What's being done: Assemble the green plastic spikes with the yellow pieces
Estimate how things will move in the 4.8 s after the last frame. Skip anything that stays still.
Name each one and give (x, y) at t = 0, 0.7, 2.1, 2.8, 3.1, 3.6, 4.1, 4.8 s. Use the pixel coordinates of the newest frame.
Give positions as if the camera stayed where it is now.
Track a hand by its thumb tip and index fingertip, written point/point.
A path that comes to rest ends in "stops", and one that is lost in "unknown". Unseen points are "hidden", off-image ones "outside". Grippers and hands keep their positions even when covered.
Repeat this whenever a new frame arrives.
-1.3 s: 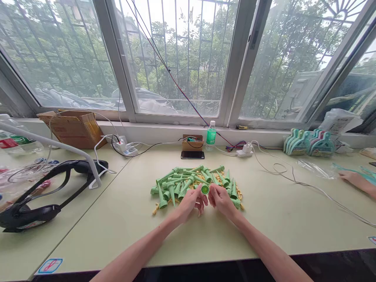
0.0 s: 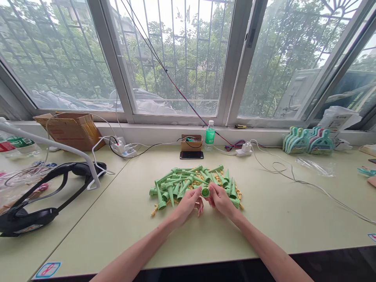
left hand: (203, 187)/(210, 200) (206, 192)/(202, 202) (209, 195)/(207, 195) (205, 198)/(208, 199) (208, 194)/(210, 195) (205, 189)/(204, 192) stops

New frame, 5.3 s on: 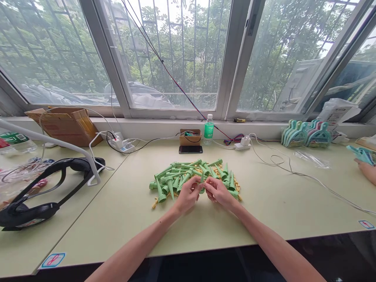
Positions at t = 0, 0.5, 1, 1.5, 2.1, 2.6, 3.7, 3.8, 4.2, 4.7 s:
green plastic spike: (202, 186) (200, 188) (201, 186) (200, 186) (200, 186) (201, 186) (205, 179) (206, 179) (209, 179) hidden
left hand: (204, 184)/(204, 186) (204, 181)/(204, 186) (204, 181)/(204, 192) (203, 181)/(203, 192) (202, 179)/(203, 187) (202, 179)/(202, 181) (203, 183)/(199, 176) (202, 183)/(198, 179) (211, 207)/(210, 214) (211, 205)/(207, 212)
right hand: (204, 183)/(207, 188) (204, 187)/(208, 192) (201, 192)/(208, 196) (201, 192)/(206, 196) (200, 191)/(206, 193) (204, 184)/(205, 187) (214, 176)/(213, 175) (214, 176)/(213, 175) (213, 180)/(210, 177) (214, 185)/(210, 184)

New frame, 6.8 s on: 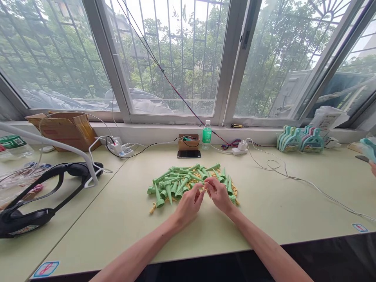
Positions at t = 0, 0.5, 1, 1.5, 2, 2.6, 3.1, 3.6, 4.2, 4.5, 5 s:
left hand: (204, 192)/(205, 190) (203, 193)/(203, 198) (201, 190)/(202, 195) (200, 190)/(200, 194) (200, 188)/(197, 185) (201, 190)/(198, 196) (203, 192)/(197, 199) (202, 190)/(200, 196) (201, 187)/(200, 190) (200, 185)/(198, 189) (199, 184)/(197, 187)

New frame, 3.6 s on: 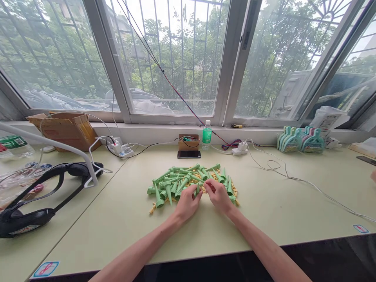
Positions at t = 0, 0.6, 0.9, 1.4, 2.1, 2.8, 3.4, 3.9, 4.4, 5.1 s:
left hand: (202, 191)/(200, 196) (201, 187)/(200, 190) (200, 186)/(198, 189) (199, 185)/(197, 187) (201, 186)/(199, 190) stops
right hand: (205, 185)/(205, 190) (204, 186)/(202, 190) (204, 186)/(202, 189) (204, 186)/(202, 189) (204, 187)/(201, 190) (203, 187)/(200, 189) (203, 188)/(200, 190) (203, 187)/(201, 189) (204, 187)/(206, 194) (204, 185)/(209, 198)

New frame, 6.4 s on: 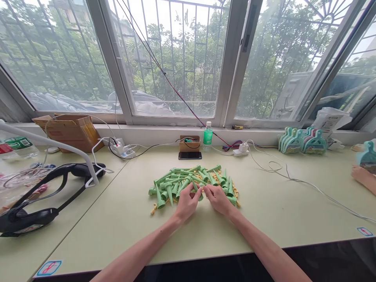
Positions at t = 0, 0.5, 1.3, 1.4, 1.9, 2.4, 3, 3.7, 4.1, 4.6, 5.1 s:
right hand: (204, 187)/(208, 198) (204, 188)/(203, 189) (206, 185)/(211, 196) (205, 186)/(206, 191) (205, 188)/(207, 194) (205, 185)/(207, 193) (204, 188)/(210, 196) (204, 188)/(205, 192) (204, 189)/(208, 196) (205, 188)/(210, 197) (204, 189)/(206, 195)

